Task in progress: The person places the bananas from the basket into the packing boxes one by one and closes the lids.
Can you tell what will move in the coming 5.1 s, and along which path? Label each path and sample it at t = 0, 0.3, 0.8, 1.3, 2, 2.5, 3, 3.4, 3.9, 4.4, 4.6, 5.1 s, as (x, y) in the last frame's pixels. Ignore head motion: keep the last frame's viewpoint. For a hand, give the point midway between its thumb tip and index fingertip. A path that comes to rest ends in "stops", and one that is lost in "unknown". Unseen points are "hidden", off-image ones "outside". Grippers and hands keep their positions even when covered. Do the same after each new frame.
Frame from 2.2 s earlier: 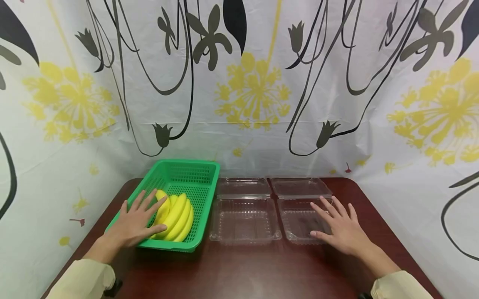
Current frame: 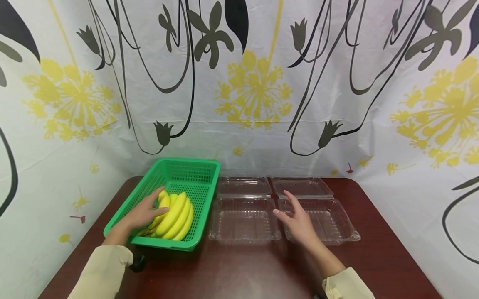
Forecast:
bunch of yellow bananas: (162, 205) (162, 205) (162, 207) (162, 207) (164, 199) (169, 184) (189, 180) (204, 183) (226, 185) (245, 194) (251, 202) (250, 211)
left hand: (171, 197) (170, 198) (171, 204) (172, 205) (166, 193) (166, 178) (185, 174) (201, 176) (220, 180) (239, 191) (245, 197) (246, 205)
right hand: (283, 200) (277, 205) (270, 214) (272, 220) stops

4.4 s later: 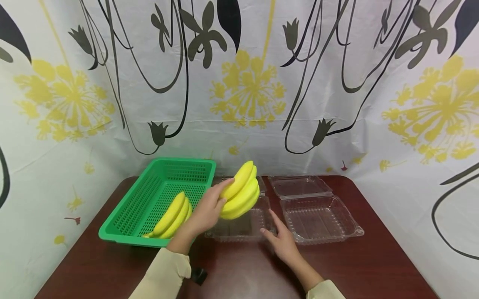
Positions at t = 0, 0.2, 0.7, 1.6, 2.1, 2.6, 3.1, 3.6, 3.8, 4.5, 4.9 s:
bunch of yellow bananas: (240, 193) (247, 200) (248, 210) (245, 218) (242, 219) stops
left hand: (234, 189) (240, 196) (242, 204) (240, 216) (232, 215) (223, 219) (218, 222) (221, 224) stops

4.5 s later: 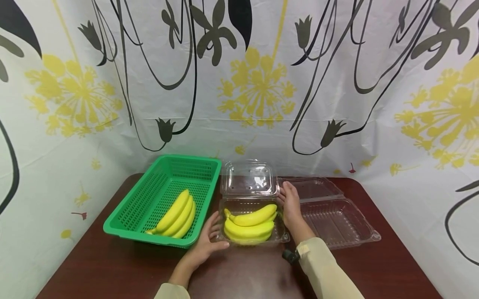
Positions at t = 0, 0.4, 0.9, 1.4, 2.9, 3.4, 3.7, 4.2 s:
clear plastic clamshell box: (251, 217) (251, 215) (250, 215) (250, 216) (248, 210) (249, 210) (249, 206) (249, 203)
left hand: (227, 227) (227, 226) (226, 225) (226, 225) (224, 215) (224, 215) (225, 211) (226, 208)
right hand: (290, 183) (291, 182) (294, 182) (294, 184) (284, 210) (285, 215) (284, 212) (284, 209)

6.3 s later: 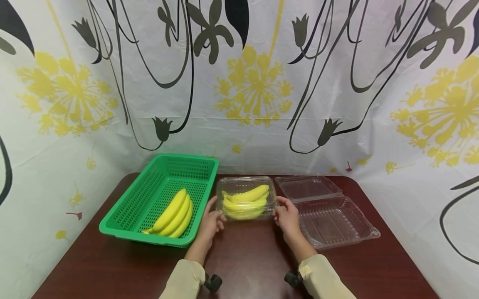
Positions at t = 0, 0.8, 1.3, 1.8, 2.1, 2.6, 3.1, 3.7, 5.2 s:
bunch of yellow bananas: (174, 215) (174, 215) (174, 215) (174, 215) (174, 215) (174, 215) (174, 215) (175, 217) (177, 203)
clear plastic clamshell box: (331, 218) (331, 218) (331, 218) (331, 218) (331, 218) (331, 218) (331, 218) (330, 218) (314, 220)
left hand: (222, 204) (221, 201) (228, 205) (228, 198) (208, 191) (189, 193) (185, 196) (184, 203) (178, 195)
right hand: (280, 204) (278, 205) (281, 208) (293, 203) (308, 200) (323, 200) (337, 195) (344, 197) (346, 205)

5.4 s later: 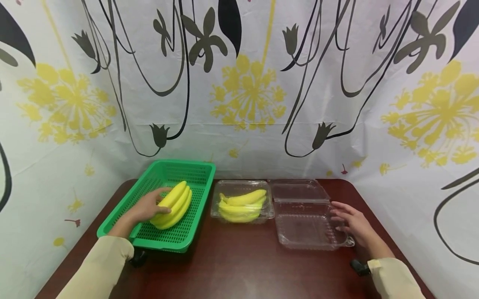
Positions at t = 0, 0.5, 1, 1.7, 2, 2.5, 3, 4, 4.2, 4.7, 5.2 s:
bunch of yellow bananas: (172, 207) (176, 199) (183, 185) (207, 169) (221, 167) (245, 171) (259, 179) (299, 207) (301, 212) (308, 223) (308, 229)
left hand: (176, 200) (177, 193) (183, 181) (208, 167) (221, 166) (239, 169) (249, 175) (293, 199) (298, 204) (309, 216) (308, 222)

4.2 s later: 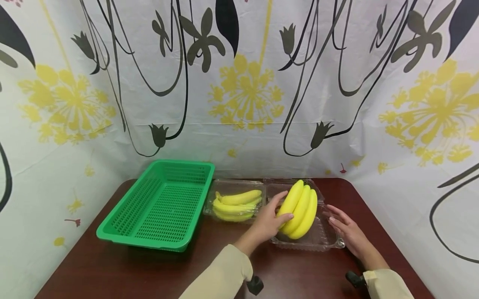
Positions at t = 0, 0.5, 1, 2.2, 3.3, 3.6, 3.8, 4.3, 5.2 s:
bunch of yellow bananas: (298, 210) (306, 222) (306, 228) (301, 227) stops
left hand: (295, 203) (307, 215) (306, 221) (275, 226) (277, 231) stops
right hand: (333, 212) (333, 212) (334, 213) (334, 213) (338, 203) (338, 193) (335, 190) (339, 187) (344, 185)

